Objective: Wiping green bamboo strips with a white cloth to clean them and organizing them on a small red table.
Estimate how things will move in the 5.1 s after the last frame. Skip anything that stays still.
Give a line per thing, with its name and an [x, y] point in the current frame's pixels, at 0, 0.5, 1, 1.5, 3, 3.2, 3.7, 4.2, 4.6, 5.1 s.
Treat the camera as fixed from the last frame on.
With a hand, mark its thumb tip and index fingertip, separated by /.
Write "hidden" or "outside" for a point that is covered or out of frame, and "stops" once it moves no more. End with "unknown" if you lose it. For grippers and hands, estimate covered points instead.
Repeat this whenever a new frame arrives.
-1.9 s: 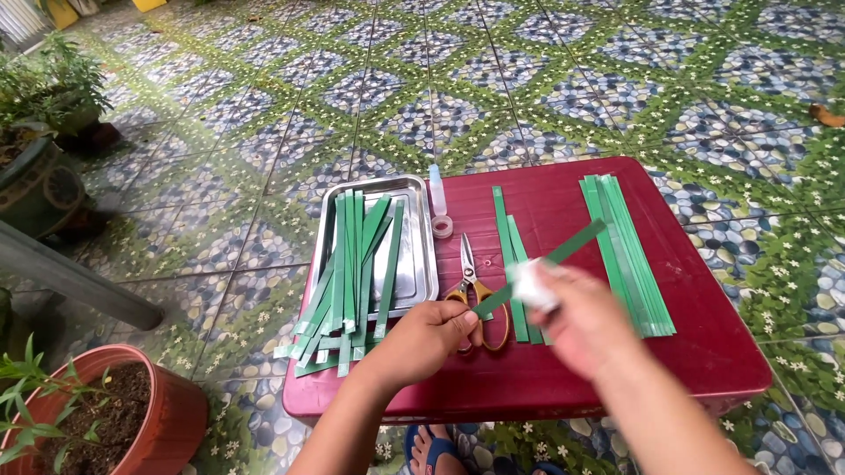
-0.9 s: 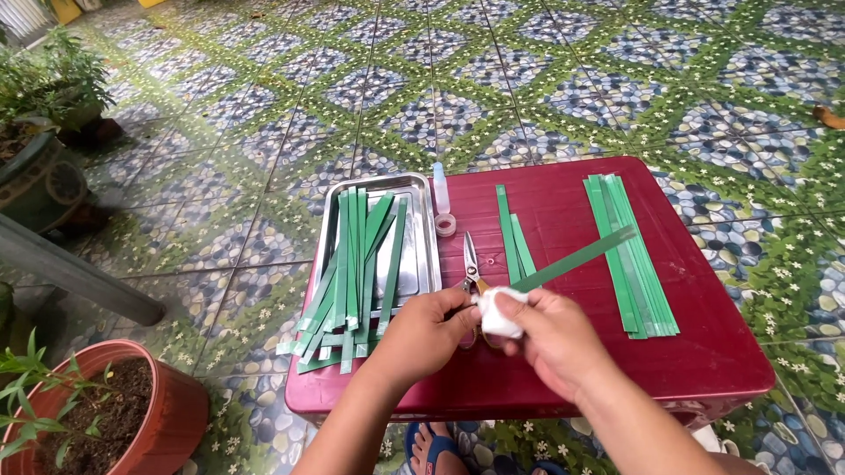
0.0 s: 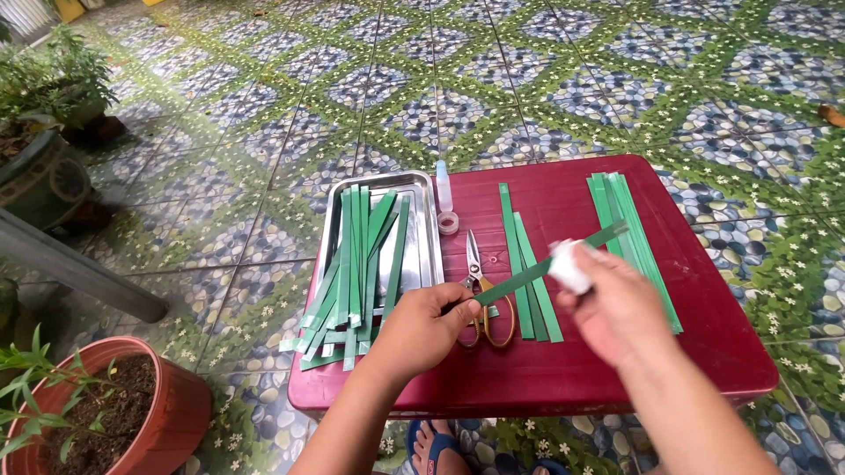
green strip: [543, 268] [553, 267] [550, 275] [541, 275] [496, 331] [427, 342] [463, 330] [529, 277] [529, 279] [534, 270]
white cloth: [569, 267] [497, 318] [507, 310] [568, 270] [486, 331] [505, 310] [510, 312] [546, 282] [568, 271] [521, 295]
left hand: [470, 306]/[479, 317] [473, 310]/[470, 334] [477, 311]/[487, 294] [479, 314]/[485, 300] [425, 260]/[450, 272] [415, 257]/[441, 270] [492, 330]/[495, 295] [484, 307]/[492, 320] stops
right hand: [576, 249]/[577, 259] [492, 305]/[494, 311] [506, 295]/[501, 297] [577, 250]/[578, 264] [475, 323]/[472, 316] [499, 306]/[492, 290] [504, 298]/[502, 304] [548, 266]/[548, 270] [568, 254]/[566, 258] [522, 278]/[521, 282]

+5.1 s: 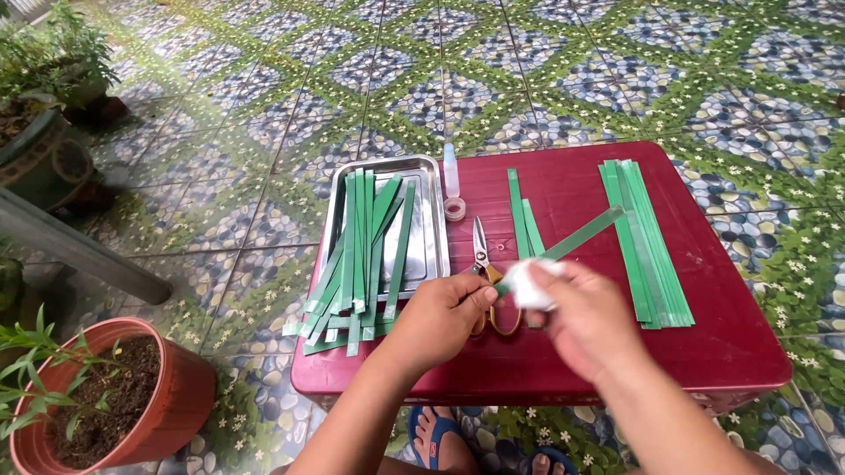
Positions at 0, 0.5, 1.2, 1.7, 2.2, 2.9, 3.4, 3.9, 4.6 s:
green strip: [547, 259] [545, 260] [517, 294] [519, 289] [523, 278] [522, 247] [543, 275] [545, 255] [531, 243]
white cloth: [532, 284] [515, 301] [583, 256] [551, 271] [516, 302] [552, 333] [582, 298] [617, 280] [617, 279]
left hand: [490, 294]/[498, 311] [492, 295]/[487, 317] [489, 315]/[504, 351] [498, 305]/[502, 345] [497, 298]/[494, 340] [493, 288]/[495, 315] [499, 308]/[499, 333] [469, 281]/[466, 272] [425, 249]/[409, 230]
right hand: [534, 266]/[532, 270] [514, 288]/[506, 287] [584, 236]/[575, 245] [550, 261]/[546, 267] [507, 288]/[508, 295] [524, 295]/[518, 297] [562, 248]/[572, 270] [608, 229]/[607, 236] [610, 237]/[593, 232]

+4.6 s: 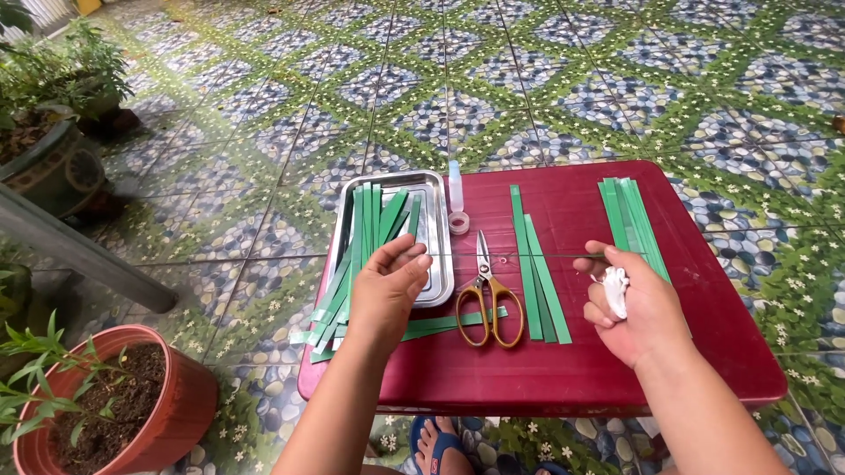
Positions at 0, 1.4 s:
white cloth: [614, 292] [594, 301]
left hand: [429, 260]/[413, 243] [440, 270]/[432, 244]
right hand: [606, 251]/[590, 246] [584, 258]/[568, 251]

